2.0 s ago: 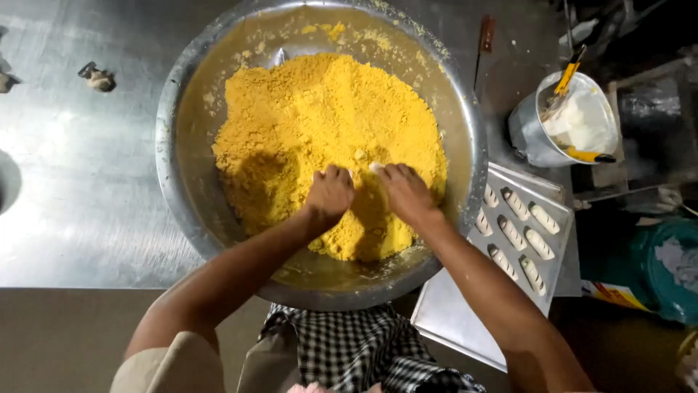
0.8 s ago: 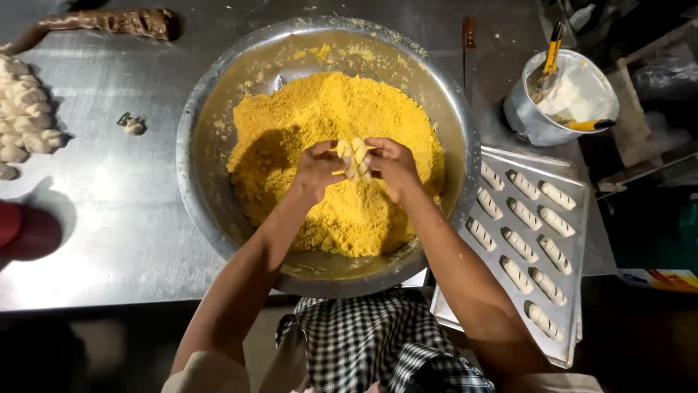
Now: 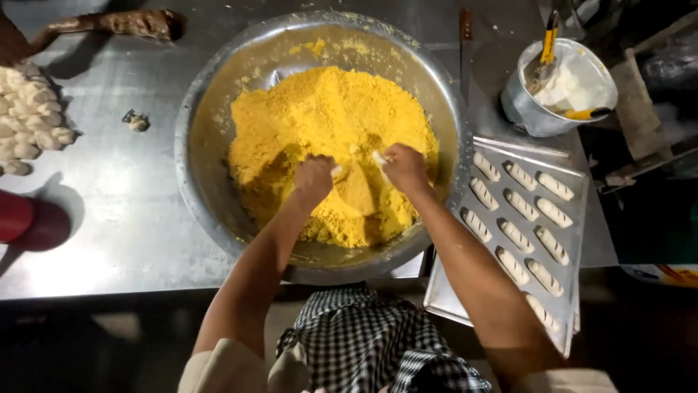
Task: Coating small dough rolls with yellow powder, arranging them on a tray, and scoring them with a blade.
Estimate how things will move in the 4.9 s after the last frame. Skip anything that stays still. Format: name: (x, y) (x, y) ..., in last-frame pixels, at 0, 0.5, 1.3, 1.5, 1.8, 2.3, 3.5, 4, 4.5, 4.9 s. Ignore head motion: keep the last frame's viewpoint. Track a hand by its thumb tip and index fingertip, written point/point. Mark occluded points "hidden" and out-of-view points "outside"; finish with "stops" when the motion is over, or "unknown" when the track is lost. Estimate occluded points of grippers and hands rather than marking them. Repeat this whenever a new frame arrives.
small dough roll: (336, 171) (337, 151) (430, 283) (425, 280) (433, 287) (434, 282) stops
small dough roll: (380, 162) (355, 145) (469, 292) (461, 290) stops
small dough roll: (541, 312) (541, 312) (541, 312) (541, 312) (541, 312) (541, 312) (494, 317) (366, 157) (375, 170) (371, 168)
left hand: (324, 173)/(328, 166) (331, 149)/(335, 144) (436, 285)/(423, 268) (432, 285)/(415, 270) (440, 293)/(433, 269) (437, 285)/(434, 264) (363, 298)/(345, 279) (232, 297)/(212, 281) (192, 281)/(179, 267) (197, 274)/(189, 259)
right hand: (385, 168)/(382, 157) (354, 156)/(353, 142) (461, 298)/(468, 282) (457, 296)/(464, 282) (454, 294)/(462, 279) (454, 304)/(462, 282) (487, 320)/(494, 305) (378, 158)/(369, 143) (388, 171)/(390, 158) (390, 164)/(382, 158)

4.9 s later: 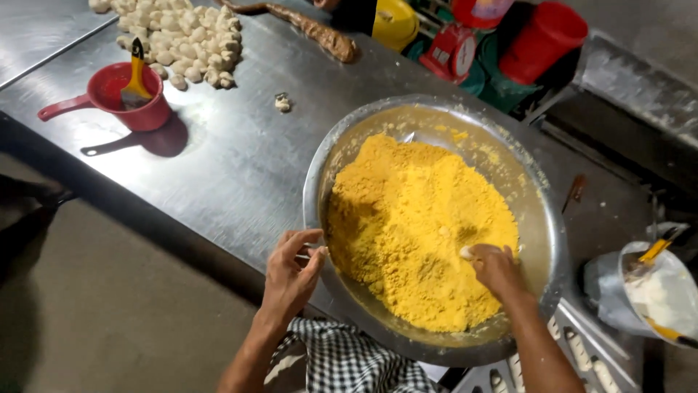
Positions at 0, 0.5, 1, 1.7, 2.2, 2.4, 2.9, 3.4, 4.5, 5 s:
small dough roll: (467, 253) (466, 255) (478, 227) (480, 249) (543, 392) outside outside outside outside outside
small dough roll: (485, 366) (485, 366) (485, 366) (485, 366) (485, 366) (485, 366) (485, 366) (485, 366) (485, 366) (489, 351)
small dough roll: outside outside outside outside outside outside outside outside outside (510, 380)
small razor blade: (316, 250) (303, 248) (311, 258) (389, 297) (429, 350) (452, 373) hidden hidden hidden hidden
left hand: (321, 250)/(319, 234) (310, 248)/(308, 234) (318, 260)/(317, 246) (390, 299)/(393, 288) (433, 360)/(435, 343) (453, 385)/(458, 369) outside outside/(493, 380) (475, 359)/(487, 350) (479, 364)/(489, 364)
right hand: (475, 259)/(470, 250) (471, 257)/(468, 252) (486, 230)/(484, 223) (495, 247)/(485, 239) (558, 389)/(549, 378) outside outside outside outside (526, 392)/(534, 381)

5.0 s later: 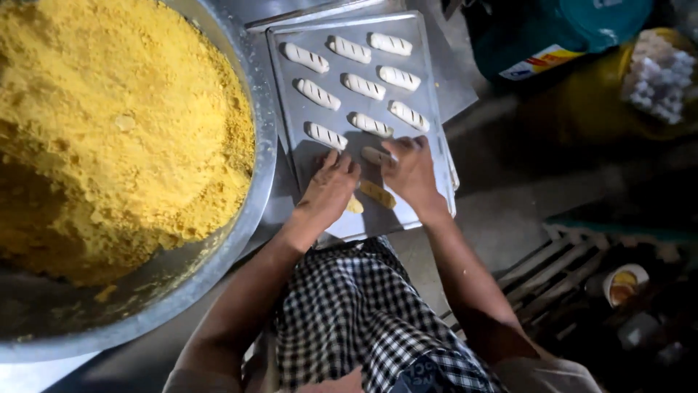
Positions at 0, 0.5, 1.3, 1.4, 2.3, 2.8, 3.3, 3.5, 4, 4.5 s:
small dough roll: (340, 164) (306, 171) (108, 59) (102, 64) (129, 55) (267, 132) (294, 175) (283, 183) (329, 158) (325, 159)
small dough roll: (376, 157) (363, 156) (159, 58) (168, 64) (146, 50) (346, 63) (327, 143) (322, 166) (354, 142) (346, 144)
left hand: (344, 185)/(350, 174) (307, 184)/(307, 166) (112, 91)/(100, 68) (113, 97)/(100, 70) (136, 69)/(121, 58) (267, 142)/(252, 127) (298, 179)/(287, 166) (307, 170)/(300, 161) (317, 160)/(322, 143) (318, 160)/(328, 152)
right hand: (387, 159)/(384, 145) (358, 167)/(366, 151) (169, 79)/(138, 49) (175, 78)/(146, 50) (139, 45)/(134, 31) (342, 67)/(341, 54) (331, 181)/(333, 164) (328, 183)/(330, 168) (361, 151)/(360, 131) (358, 157)/(355, 137)

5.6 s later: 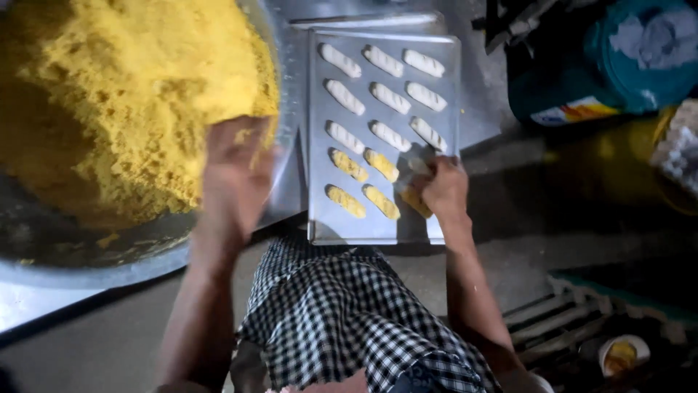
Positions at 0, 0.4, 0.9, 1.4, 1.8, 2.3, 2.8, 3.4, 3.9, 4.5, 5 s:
small dough roll: (419, 166) (338, 115) (218, 72) (228, 50) (235, 54) (444, 147) (430, 156) hidden hidden (440, 161) (440, 161)
small dough roll: (346, 136) (346, 136) (346, 136) (346, 136) (346, 136) (346, 136) (346, 136) (363, 138) (363, 123) (148, 66) (162, 53)
small dough roll: (390, 135) (390, 135) (390, 135) (390, 135) (390, 135) (390, 135) (390, 135) (407, 131) (409, 108) (234, 78) (164, 25)
left hand: (274, 151)/(271, 119) (86, 210)/(45, 186) (71, 212)/(47, 196) (81, 210)/(63, 199) (93, 209)/(85, 196) (260, 204)/(256, 186) (350, 166)/(356, 150) (350, 138)/(367, 132) (339, 134)/(354, 114) (158, 74)/(149, 72) (163, 97)/(159, 73)
right hand: (425, 172)/(429, 160) (344, 126)/(339, 95) (253, 89)/(220, 70) (232, 57)/(224, 31) (234, 44)/(227, 39) (441, 158)/(445, 138) (434, 167)/(443, 147) (420, 137)/(424, 122) (408, 126)/(418, 114) (240, 87)/(232, 70) (201, 44)/(164, 22)

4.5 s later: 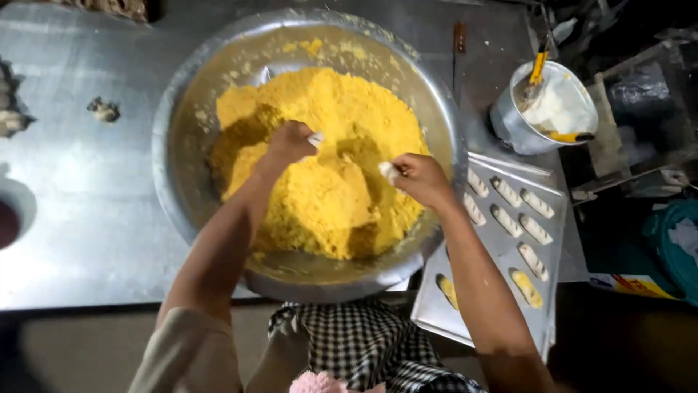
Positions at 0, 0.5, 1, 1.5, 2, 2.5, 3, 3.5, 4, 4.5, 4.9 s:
small dough roll: (314, 140) (332, 136) (318, 128) (329, 112) (314, 120) (465, 231) (439, 224) (449, 223) (457, 222) stops
small dough roll: (388, 171) (345, 122) (351, 122) (353, 105) (370, 115) (485, 227) (491, 237) stops
small dough roll: (532, 261) (532, 261) (532, 261) (532, 261) (532, 261) (532, 261) (532, 261) (528, 250) (524, 237) (374, 166) (349, 160)
left hand: (317, 146)/(311, 142) (318, 163)/(320, 146) (324, 151)/(325, 137) (319, 111)/(321, 105) (309, 115)/(310, 109) (470, 235)/(463, 215) (439, 223)/(430, 203) (451, 223)/(434, 209) (359, 201)/(342, 179) (227, 224)/(215, 205) (240, 224)/(233, 207)
right hand: (390, 179)/(387, 165) (363, 139)/(345, 119) (357, 130)/(354, 119) (364, 105)/(367, 97) (389, 108)/(383, 109) (483, 239)/(485, 224) (487, 243)/(490, 229) (494, 247)/(502, 232) (517, 247)/(527, 242) (377, 170)/(375, 160) (362, 164)/(356, 157)

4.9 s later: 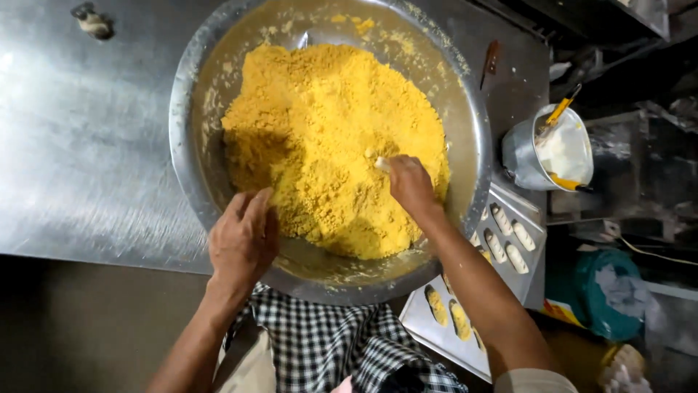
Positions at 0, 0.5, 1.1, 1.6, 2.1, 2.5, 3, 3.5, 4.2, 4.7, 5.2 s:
small dough roll: (383, 164) (404, 147) (445, 192) (527, 287) (525, 287) stops
small dough roll: (516, 258) (516, 258) (516, 258) (516, 258) (516, 258) (516, 258) (532, 260) (419, 200) (392, 173) (423, 189) (550, 262)
left hand: (272, 212)/(269, 192) (275, 209)/(274, 192) (271, 229)/(266, 203) (377, 271)/(383, 268) (406, 323)/(413, 318) (402, 331)/(408, 325) (349, 321)/(349, 311) (259, 263)/(259, 249) (166, 196)/(164, 182) (211, 210)/(211, 199) (265, 276)/(276, 265)
right hand: (393, 171)/(388, 161) (406, 151)/(411, 138) (446, 189)/(443, 175) (511, 288)/(521, 277) (507, 293)/(522, 284) (510, 288)/(523, 277) (522, 264)/(536, 259) (413, 213)/(413, 194) (397, 189)/(400, 172) (436, 192)/(426, 177) (535, 266)/(544, 254)

